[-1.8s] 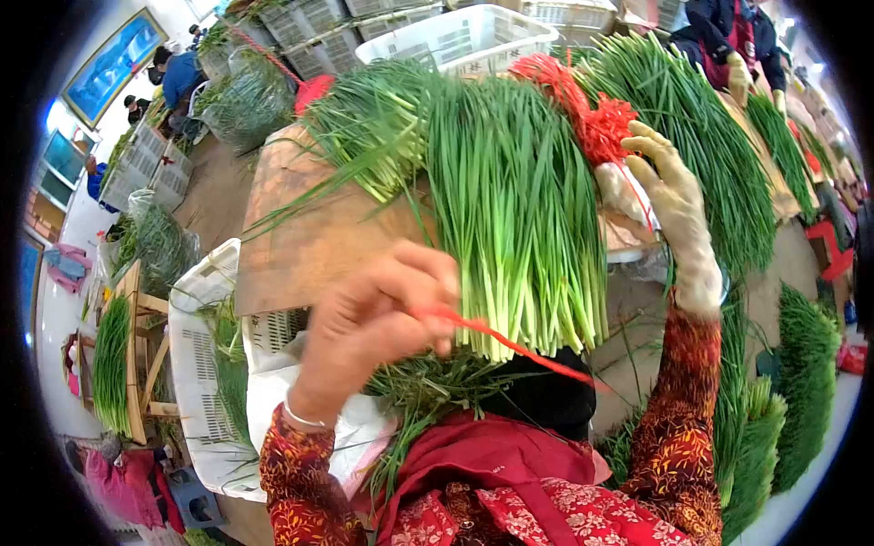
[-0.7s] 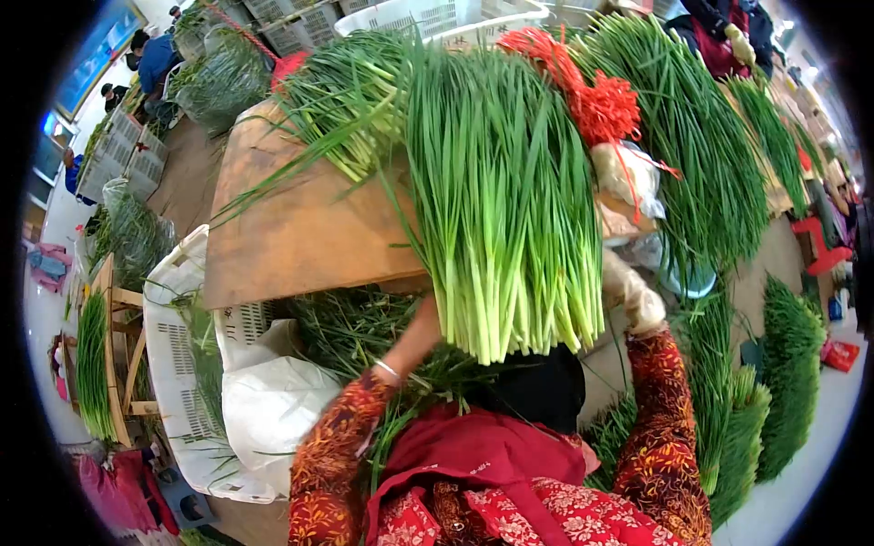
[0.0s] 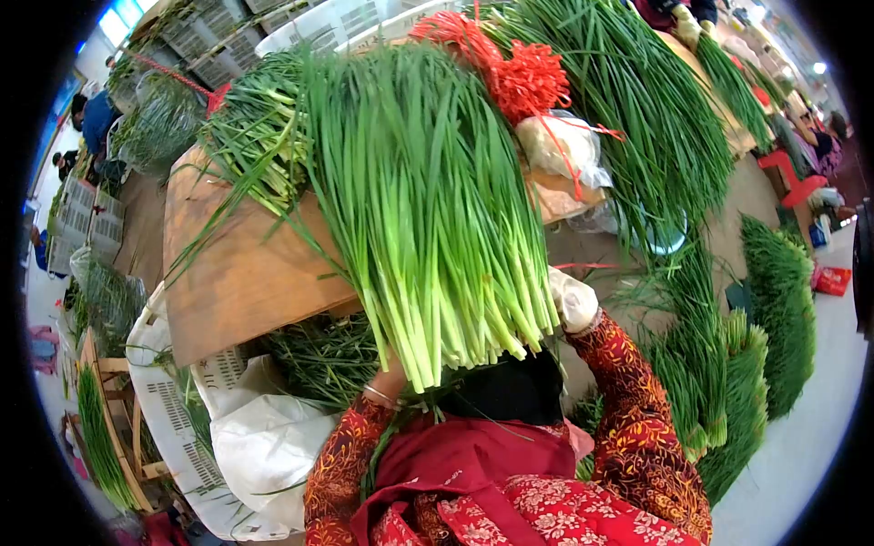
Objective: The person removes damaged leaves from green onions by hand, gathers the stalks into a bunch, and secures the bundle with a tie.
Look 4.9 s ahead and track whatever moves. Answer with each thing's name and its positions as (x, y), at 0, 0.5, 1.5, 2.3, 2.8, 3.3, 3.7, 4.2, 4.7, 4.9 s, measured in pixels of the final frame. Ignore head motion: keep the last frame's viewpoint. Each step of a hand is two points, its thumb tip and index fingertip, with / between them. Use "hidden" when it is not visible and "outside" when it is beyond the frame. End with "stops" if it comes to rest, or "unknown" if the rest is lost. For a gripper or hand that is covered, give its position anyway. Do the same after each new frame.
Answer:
red plastic tie: (580, 266) (600, 280) hidden (542, 296) (530, 326) (532, 332) (583, 466) (484, 340) (354, 313) (340, 306)
loose green onion leaf: hidden hidden hidden hidden (559, 283) (665, 286) hidden hidden hidden hidden
left hand: (425, 338)/(429, 323) (413, 351)/(414, 334) (407, 378)/(410, 354) (569, 246)/(564, 227) (535, 252)/(528, 240) (558, 253)/(546, 239) (545, 528)/(556, 514) (377, 349)/(388, 342) (332, 317)/(349, 313) (322, 305)/(338, 301)
right hand: (558, 280)/(516, 270) (542, 281)/(516, 263) (557, 243)/(548, 238) (549, 245)/(543, 241) (582, 291)/(582, 281) (607, 316)/(613, 298) (555, 491)/(526, 466) (549, 310)/(548, 313) (539, 226)/(536, 242) (538, 217)/(537, 234)

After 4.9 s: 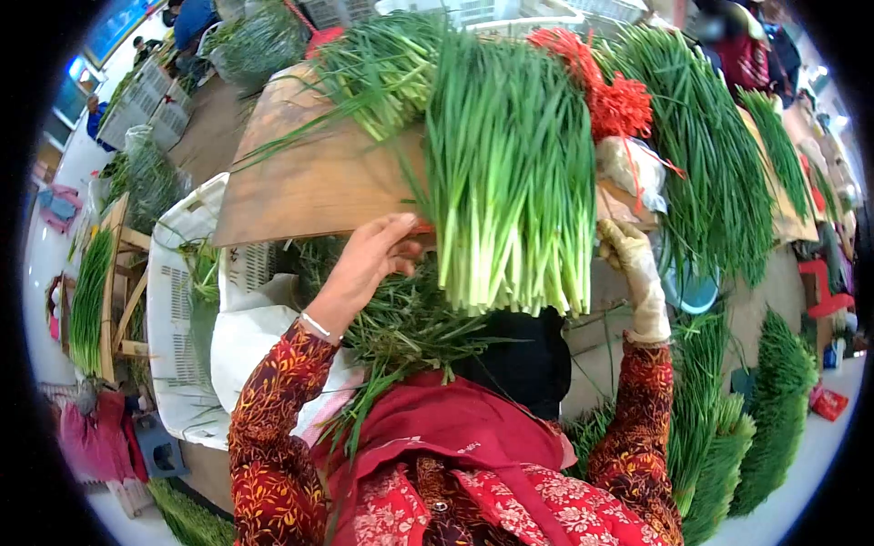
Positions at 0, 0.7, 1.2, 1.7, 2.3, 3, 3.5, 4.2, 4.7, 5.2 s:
large bunch of green onions: (512, 177) (519, 176) (499, 164) (435, 138) (427, 144) (426, 154) (435, 138) (453, 141) (457, 139) (420, 173)
red plastic tie: (423, 228) hidden hidden hidden hidden (403, 219) hidden hidden hidden (348, 183)
left hand: (417, 214)/(428, 220) (432, 167)/(444, 171) (478, 153)/(444, 142) (382, 167)/(355, 149) (377, 161)/(366, 149) (401, 237)/(359, 153) (398, 239)/(350, 151) (396, 226)/(383, 175) (401, 227)/(400, 185) (399, 223)/(367, 174)
right hand: (610, 223)/(603, 238) (620, 176)/(614, 193) (548, 156)/(553, 182) (372, 202)/(390, 213) (383, 207)/(395, 221) (406, 199)/(413, 216) (346, 157)/(357, 183) (317, 145)/(333, 145) (299, 159)/(317, 160) (295, 109)/(311, 119)

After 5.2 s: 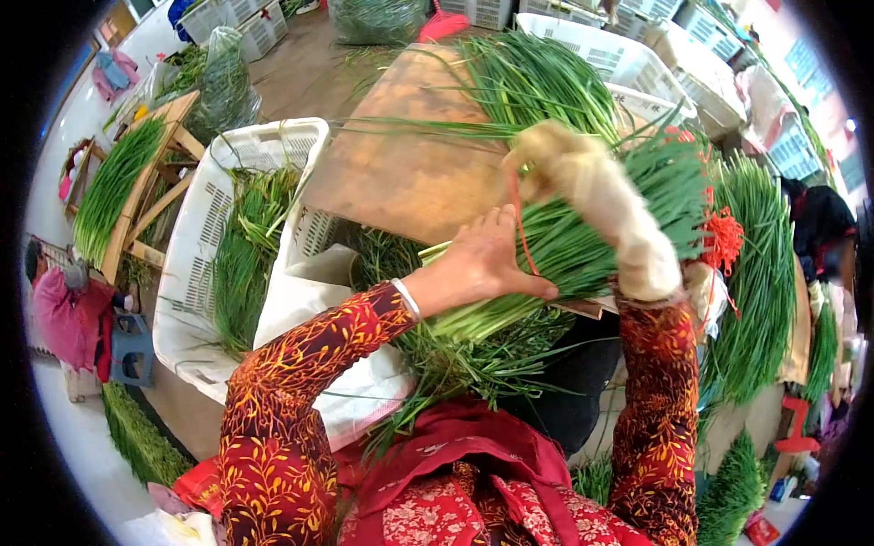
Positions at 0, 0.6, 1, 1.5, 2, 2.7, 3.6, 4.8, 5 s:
large bunch of green onions: (567, 239) (600, 222) (593, 218) (567, 221) (544, 215) (543, 225) (539, 224) (544, 227) (556, 223)
red plastic tie: (522, 232) (520, 222) (484, 192) (545, 266) (537, 258) (537, 262) stops
left hand: (545, 285)/(520, 217) (545, 302)/(511, 224) (550, 298)/(516, 216) (510, 208)/(522, 215) (488, 190)/(500, 205) (509, 218)/(511, 213) (512, 227)/(504, 208) (499, 215)/(498, 208) (505, 203)/(504, 196)
right hand: (523, 142)/(514, 150) (512, 237)/(520, 222) (495, 213)/(503, 213) (520, 213)/(526, 214) (529, 232)/(544, 236) (525, 231)/(539, 234) (524, 229)/(530, 230) (518, 228)/(530, 225) (517, 227)/(515, 211)

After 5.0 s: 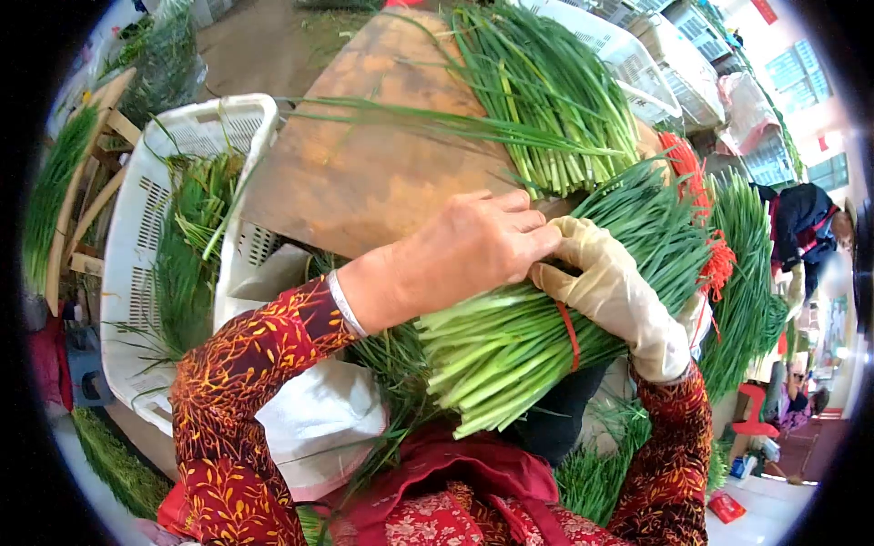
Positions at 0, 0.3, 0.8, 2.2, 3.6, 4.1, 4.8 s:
large bunch of green onions: (587, 280) (604, 272) (630, 278) (610, 298) (783, 349) (687, 206) (704, 176)
red plastic tie: (569, 330) (546, 290) (550, 295) (542, 316) (683, 411) (646, 345) hidden
left hand: (528, 250)/(532, 245) (534, 220)/(536, 212) (537, 247)/(550, 241) (533, 326)/(516, 257) (695, 444)/(758, 303) (644, 362)/(640, 255) (651, 325)/(644, 246)
right hand: (536, 276)/(532, 252) (542, 297)/(547, 249) (551, 255)/(554, 240) (550, 392)/(502, 355) (667, 417)/(693, 353) unknown

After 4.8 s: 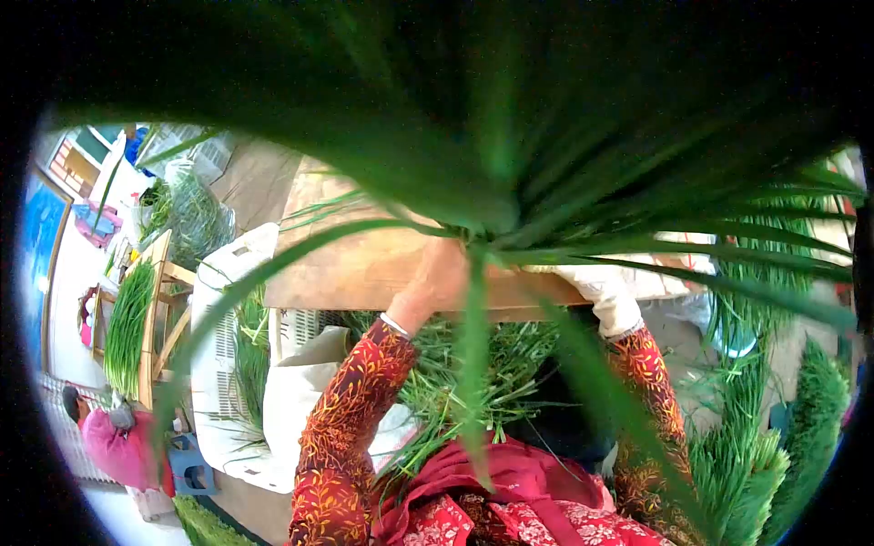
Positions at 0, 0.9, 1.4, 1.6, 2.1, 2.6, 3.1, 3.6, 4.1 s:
large bunch of green onions: (505, 136) (565, 141) (612, 132) (625, 133) (361, 179) (442, 256) (446, 246) (454, 254) (439, 250)
red plastic tie: hidden (517, 290) (561, 268) (565, 266) (527, 258) (499, 252) (507, 287) (508, 309) (499, 311)
left hand: (521, 279)/(498, 220) (585, 158)/(529, 51) (616, 96)/(577, 54) (617, 102)/(575, 51) (242, 211)/(275, 183) (353, 260)/(301, 173) (556, 282)/(548, 197) (551, 287)/(551, 207) unknown

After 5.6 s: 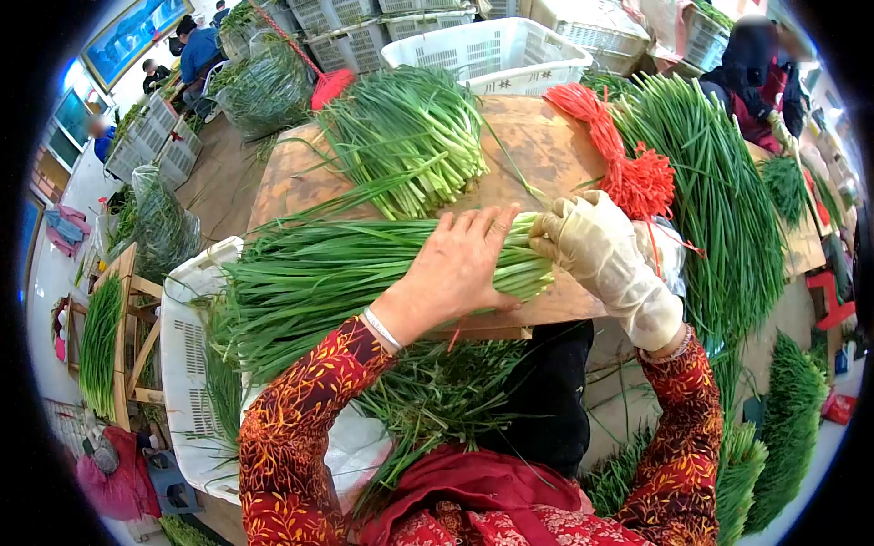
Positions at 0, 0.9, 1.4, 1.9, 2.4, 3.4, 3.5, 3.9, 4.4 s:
large bunch of green onions: (382, 273) (366, 290) (355, 293) (339, 290) (354, 258) (352, 268) (351, 268) (356, 280) (350, 285)
red plastic tie: (455, 336) (451, 333) (449, 298) (451, 294) (455, 250) (453, 266) (455, 270) (465, 278) (459, 284)
left hand: (513, 300)/(512, 204) (512, 293)/(499, 204) (438, 331)/(456, 254) (440, 331)/(462, 254) (454, 282)/(454, 191) (444, 267)/(460, 197) (443, 259)/(464, 194) (464, 285)/(461, 200) (456, 275)/(447, 214)
right hand: (540, 244)/(547, 233) (584, 214)/(557, 186) (455, 348)/(449, 326) (458, 312)/(449, 333) (431, 388)/(438, 383) (452, 285)/(448, 294) (454, 289)/(458, 295) (464, 312)/(466, 316) (468, 299)/(459, 294)

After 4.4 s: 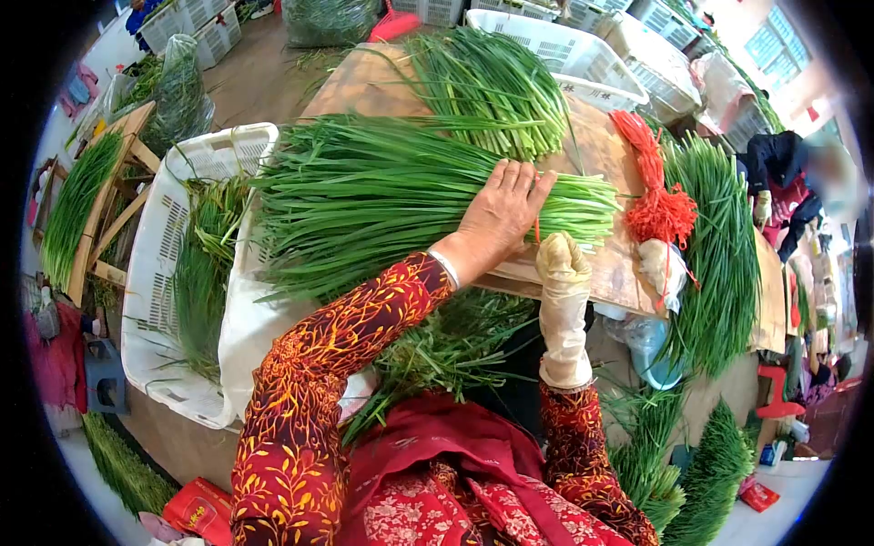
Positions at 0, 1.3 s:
large bunch of green onions: (423, 198) (609, 238)
left hand: (524, 224)/(548, 169) (591, 305)/(613, 104)
right hand: (551, 242)/(539, 237) (640, 305)/(669, 241)

